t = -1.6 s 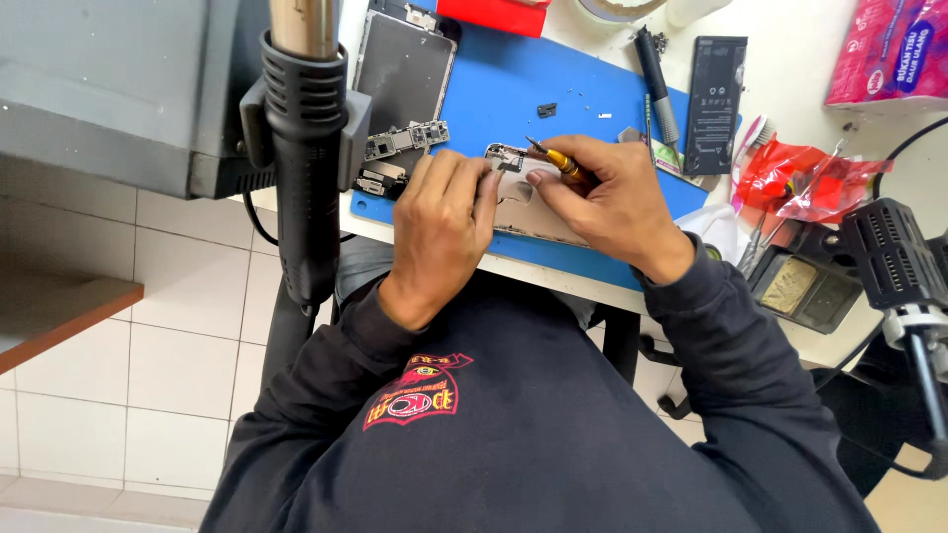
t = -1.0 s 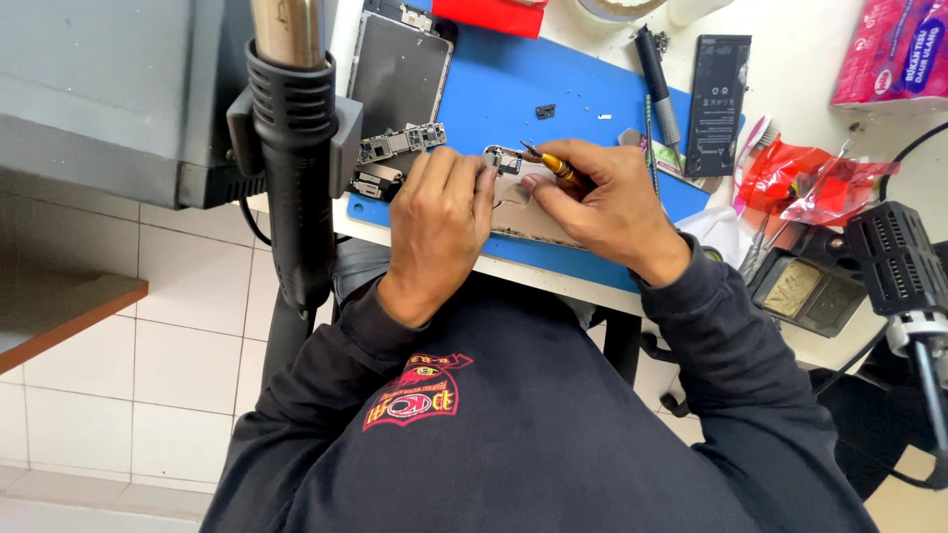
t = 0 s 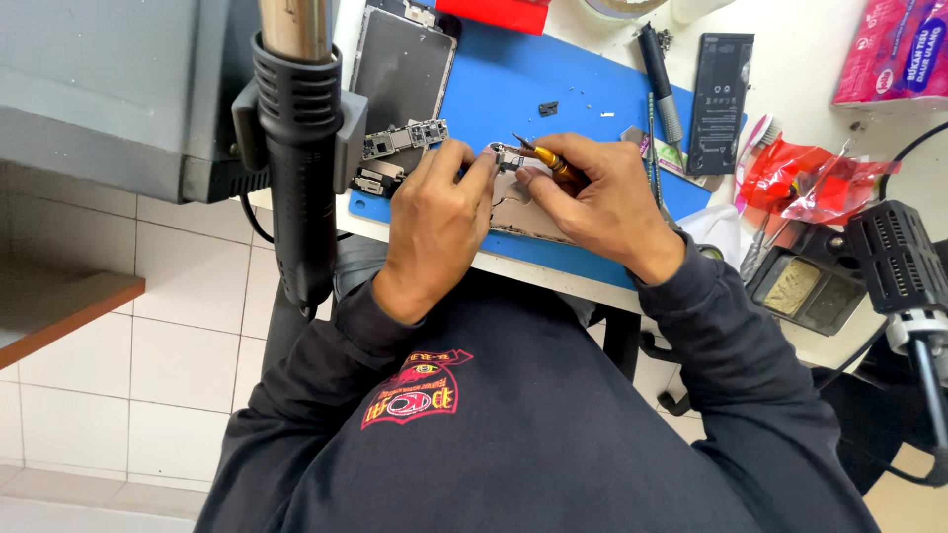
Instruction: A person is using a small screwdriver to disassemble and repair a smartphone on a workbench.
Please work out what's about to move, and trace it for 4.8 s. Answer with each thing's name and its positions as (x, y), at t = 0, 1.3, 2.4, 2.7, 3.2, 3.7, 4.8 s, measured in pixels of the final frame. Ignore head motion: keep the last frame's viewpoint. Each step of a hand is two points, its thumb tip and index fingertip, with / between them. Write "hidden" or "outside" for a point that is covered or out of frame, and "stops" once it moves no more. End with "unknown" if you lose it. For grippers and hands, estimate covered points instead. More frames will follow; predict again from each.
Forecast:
small yellow-handled screwdriver: (550, 158) (516, 166) (514, 165) (519, 158) (524, 153) (522, 158) (527, 167)
left hand: (491, 165)/(492, 159) (486, 173)/(490, 168) (473, 179)/(483, 167) (462, 184)/(481, 162) (468, 193)/(490, 172) (455, 191)/(483, 168) (477, 188)/(487, 164)
right hand: (531, 169)/(521, 156) (526, 175)/(496, 161) (529, 177)/(500, 161) (528, 170)/(496, 162) (532, 171)/(497, 162) (531, 173)/(497, 162) (535, 173)/(505, 161)

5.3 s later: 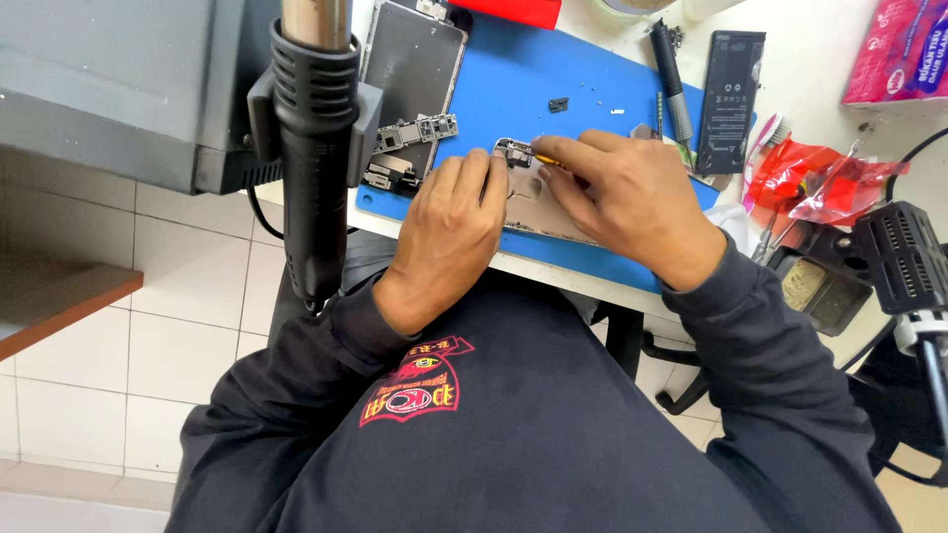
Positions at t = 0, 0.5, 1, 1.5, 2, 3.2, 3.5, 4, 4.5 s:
small yellow-handled screwdriver: (545, 160) (540, 160) (543, 156) (547, 151) (550, 146) (566, 150) (621, 146) (653, 154) (638, 159)
rose-gold phone back housing: (550, 200) (550, 199) (549, 200) (548, 197) (558, 199) (563, 201) (589, 199) (608, 230) (602, 236)
left hand: (494, 182)/(499, 154) (494, 188)/(499, 157) (496, 192)/(506, 160) (496, 187)/(502, 158) (504, 169)/(504, 153) (492, 137)/(489, 135) (547, 132)/(549, 130) (563, 117)/(584, 127) (569, 122)/(588, 141)
right hand: (550, 168)/(538, 153) (545, 164)/(532, 154) (546, 162)/(531, 149) (543, 165)/(532, 153) (555, 151)/(540, 140) (575, 162)/(570, 155) (612, 159)/(609, 156) (627, 178)/(624, 168) (617, 183)/(612, 175)

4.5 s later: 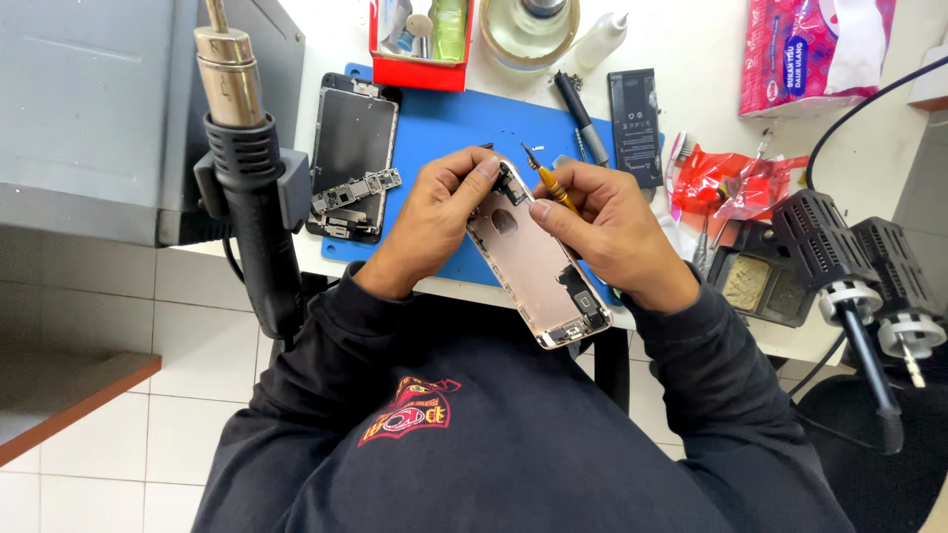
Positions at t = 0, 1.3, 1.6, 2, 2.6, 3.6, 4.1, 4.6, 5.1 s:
small yellow-handled screwdriver: (550, 181) (551, 178) (539, 190) (520, 187) stops
rose-gold phone back housing: (535, 252) (537, 244) (535, 245) (520, 239) (517, 240) (521, 241) (519, 242) stops
small grey metal bracket: hidden hidden (434, 173) (434, 173) (435, 183) (464, 196) stops
left hand: (488, 159)/(510, 173) (462, 156)/(489, 159) (411, 155)/(418, 136) (447, 184)/(425, 181) (440, 189)/(432, 188) (468, 201)/(458, 201) (461, 211)/(466, 206) (439, 210)/(453, 192) (446, 216)/(462, 204)
right hand: (535, 204)/(532, 198) (541, 191)/(545, 196) (535, 200)/(536, 199) (518, 201)/(520, 198) stops

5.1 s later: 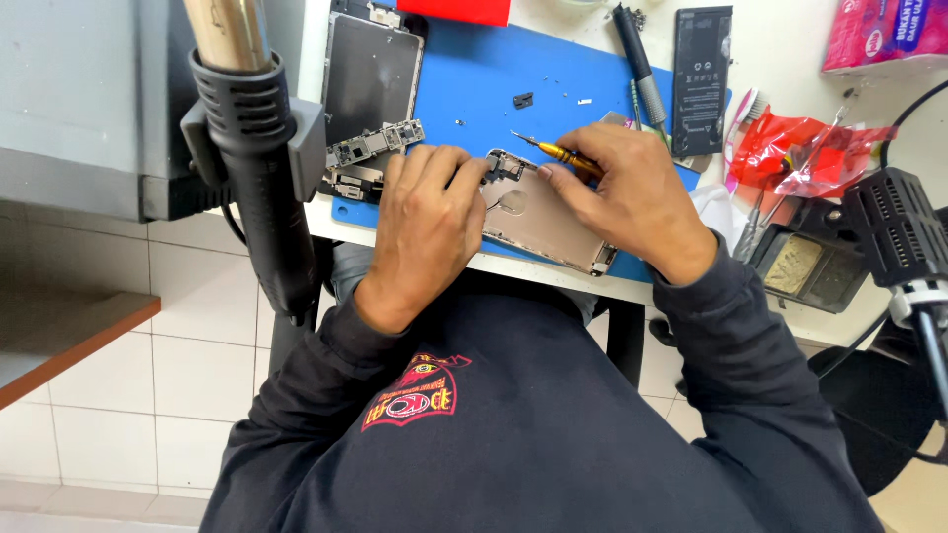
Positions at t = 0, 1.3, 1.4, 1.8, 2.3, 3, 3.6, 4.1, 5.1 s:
small yellow-handled screwdriver: (557, 152) (558, 153) (557, 153) (562, 168) (553, 173) (550, 174) (554, 176) (560, 174) (610, 144)
left hand: (471, 182)/(490, 169) (471, 169)/(487, 142) (475, 160)/(485, 133) (494, 152)/(505, 139) (490, 144)/(502, 162) (480, 139)/(494, 170) (495, 152)/(497, 179) (489, 142)/(509, 175) (472, 151)/(479, 136)
right hand: (547, 165)/(553, 154) (557, 161)/(555, 149) (556, 161)/(555, 147) (561, 176)/(557, 156) (551, 181)/(549, 164) (550, 182)/(548, 165) (560, 191)/(556, 168) (568, 190)/(566, 165) (625, 162)/(619, 154)

